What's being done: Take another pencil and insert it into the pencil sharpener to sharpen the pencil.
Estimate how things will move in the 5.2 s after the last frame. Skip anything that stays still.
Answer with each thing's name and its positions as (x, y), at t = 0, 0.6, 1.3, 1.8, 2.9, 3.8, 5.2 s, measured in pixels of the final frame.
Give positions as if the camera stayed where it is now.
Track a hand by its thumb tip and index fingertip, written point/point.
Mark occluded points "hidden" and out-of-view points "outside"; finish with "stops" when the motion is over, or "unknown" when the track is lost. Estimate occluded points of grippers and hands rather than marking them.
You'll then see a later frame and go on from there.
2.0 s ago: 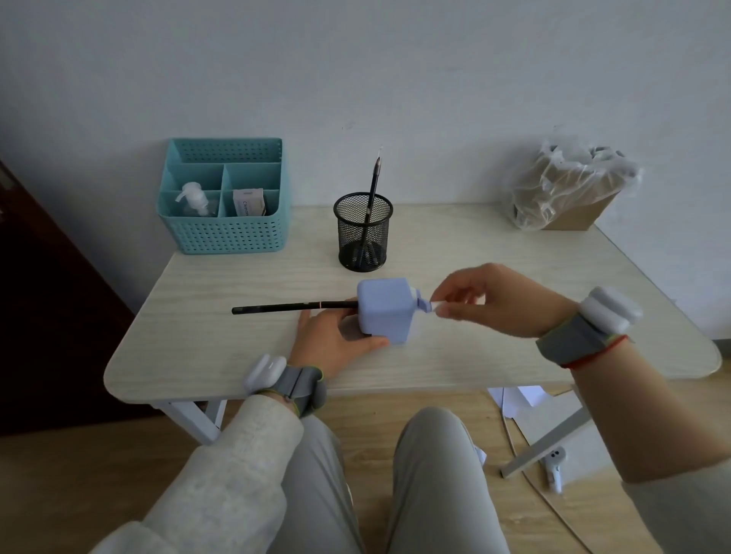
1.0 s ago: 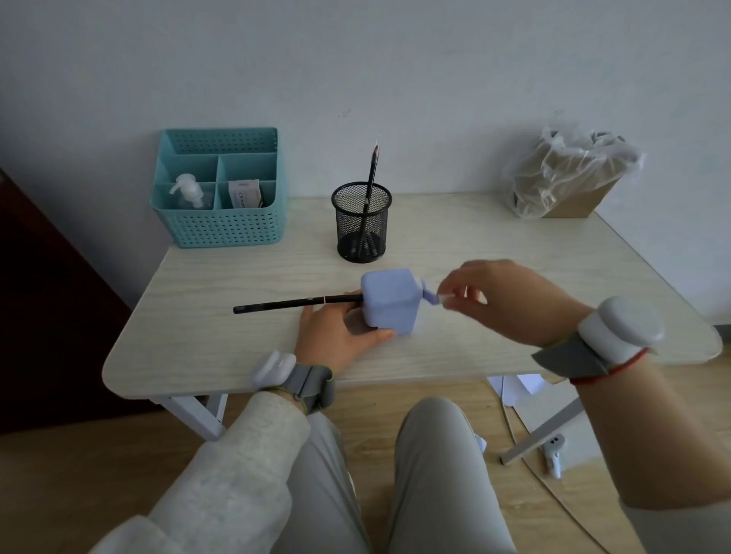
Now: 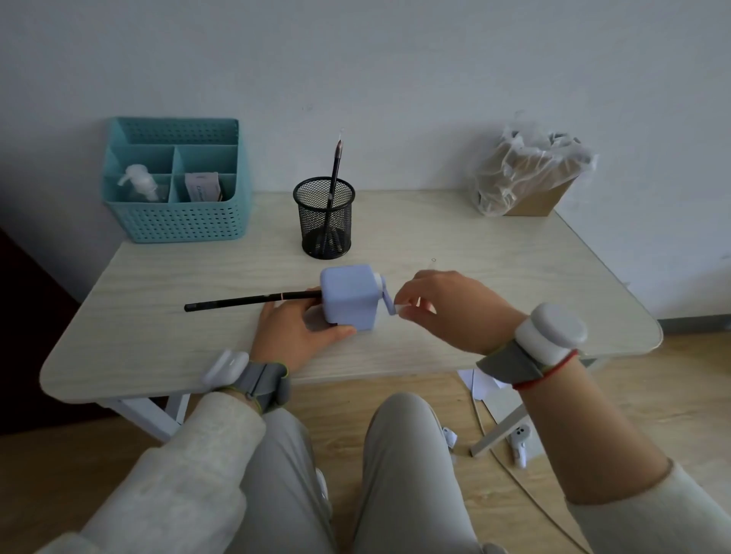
right hand: (400, 300)/(394, 304) (387, 293)/(382, 292) (383, 251)/(376, 254) (396, 317)/(390, 316) (396, 295)/(391, 296) (396, 312)/(401, 313) (381, 251)/(374, 253)

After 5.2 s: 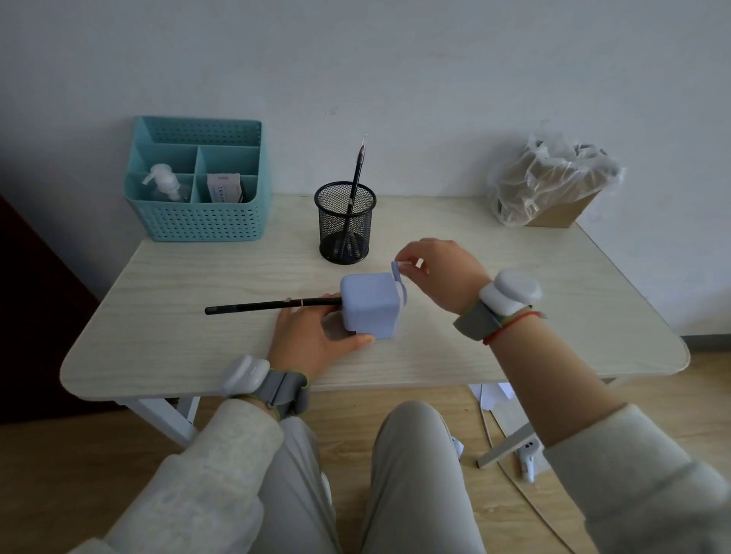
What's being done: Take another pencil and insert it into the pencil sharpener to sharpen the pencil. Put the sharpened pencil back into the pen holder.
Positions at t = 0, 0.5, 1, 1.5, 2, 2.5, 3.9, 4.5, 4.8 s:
black pencil: (273, 304) (273, 304) (273, 304) (273, 304) (276, 303) (277, 303) (256, 308) (254, 321) (256, 320)
clear pencil cap: (452, 279) (452, 279) (452, 279) (452, 279) (452, 279) (452, 279) (452, 279) (426, 271) (409, 279)
left hand: (372, 331)/(357, 312) (375, 330)/(356, 317) (371, 339)/(352, 311) (326, 310)/(322, 291) (324, 302)/(324, 299) (326, 299)/(329, 295) (296, 305)/(301, 296) (293, 310)/(297, 302) (295, 311)/(299, 303)
right hand: (402, 260)/(395, 262) (406, 305)/(402, 301) (354, 302)/(355, 267) (357, 301)/(356, 269) (356, 301)/(355, 268) (354, 303)/(355, 270) (369, 284)/(366, 256) (425, 277)/(437, 266) (427, 278)/(422, 275)

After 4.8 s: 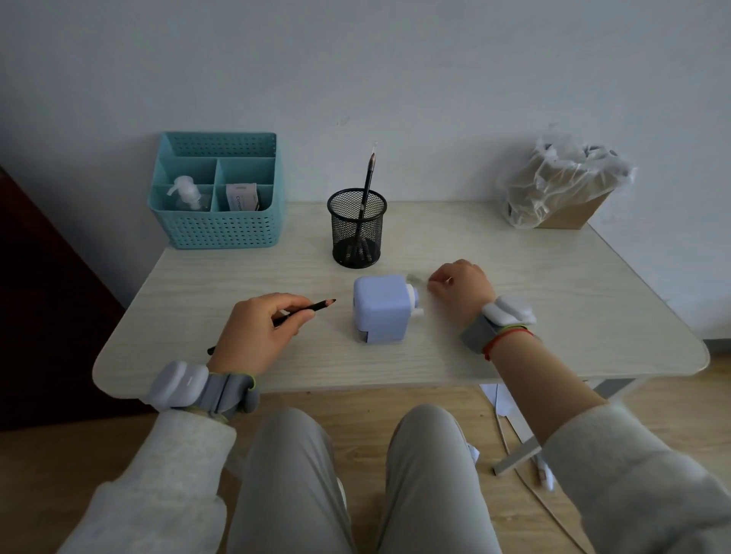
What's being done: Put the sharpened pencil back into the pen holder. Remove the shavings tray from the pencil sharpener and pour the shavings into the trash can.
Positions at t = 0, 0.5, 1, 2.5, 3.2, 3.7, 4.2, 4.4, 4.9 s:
black pencil: (274, 321) (274, 316) (275, 313) (339, 202) (372, 158) (357, 207) (363, 203) stops
clear pencil cap: (420, 281) (390, 250) (357, 290) (386, 161) (395, 88) (359, 152) (373, 156) stops
left hand: (310, 312)/(314, 305) (310, 306)/(314, 297) (313, 302)/(320, 294) (365, 191)/(362, 189) (351, 187)/(359, 182) (342, 203)/(345, 190) (334, 221)/(337, 201) (349, 271)/(349, 245) (377, 345)/(356, 281)
right hand: (438, 280)/(433, 277) (407, 258)/(404, 255) (382, 284)/(375, 280) (364, 180)/(356, 185) (384, 107)/(382, 113) (351, 166)/(356, 164) (369, 181)/(368, 178) (368, 237)/(365, 232) (357, 306)/(362, 271)

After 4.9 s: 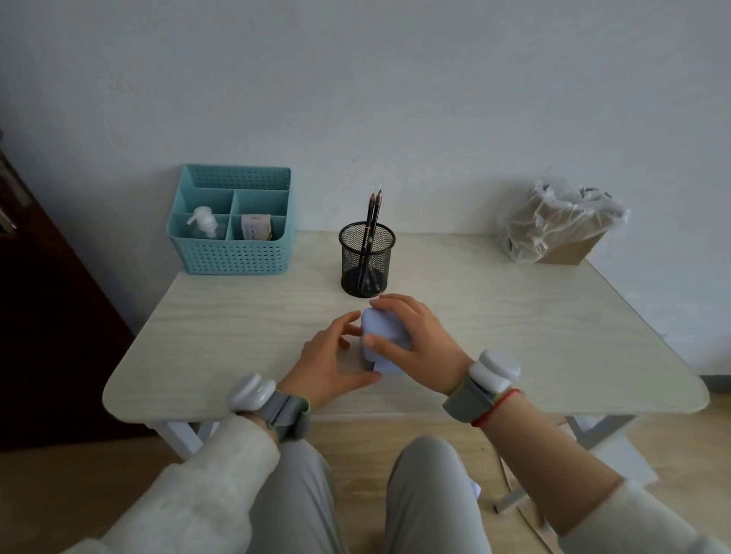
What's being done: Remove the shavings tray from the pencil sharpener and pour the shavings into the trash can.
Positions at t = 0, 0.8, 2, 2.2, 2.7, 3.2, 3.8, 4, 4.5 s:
clear plastic shavings tray: (370, 362) (367, 358) (357, 322) (405, 301) (522, 242) (554, 182) (560, 173) (562, 173) (566, 178)
left hand: (382, 375)/(363, 311) (375, 365)/(371, 330) (346, 344)/(340, 305) (393, 322)/(384, 281) (515, 261)/(503, 229) (548, 195)/(532, 175) (557, 186)/(543, 166) (556, 190)/(549, 159) (553, 191)/(567, 164)
right hand: (365, 336)/(369, 302) (365, 334)/(369, 303) (402, 299)/(391, 284) (448, 276)/(433, 265) (564, 228)/(541, 230) (580, 194)/(562, 211) (543, 214)/(532, 227) (531, 226)/(523, 235) (522, 236)/(514, 245)

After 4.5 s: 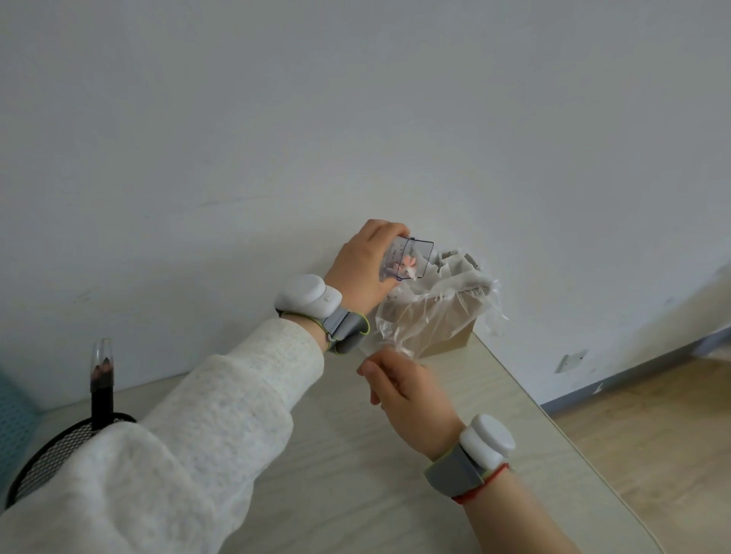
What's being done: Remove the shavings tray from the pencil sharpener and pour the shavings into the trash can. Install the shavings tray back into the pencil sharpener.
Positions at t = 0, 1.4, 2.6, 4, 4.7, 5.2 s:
clear plastic shavings tray: (407, 258) (398, 250) outside outside outside outside
left hand: (396, 278)/(404, 237) (389, 273)/(395, 228) outside outside outside outside
right hand: (365, 363)/(359, 375) (360, 368)/(359, 382) outside outside outside outside

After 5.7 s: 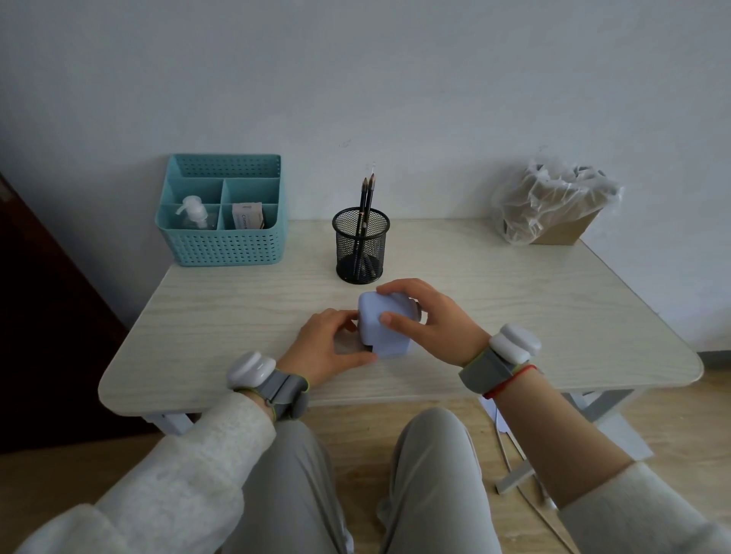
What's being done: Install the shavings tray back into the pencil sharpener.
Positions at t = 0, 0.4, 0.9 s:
right hand: (383, 311)/(378, 287) (385, 311)/(381, 283) (416, 298)/(414, 274)

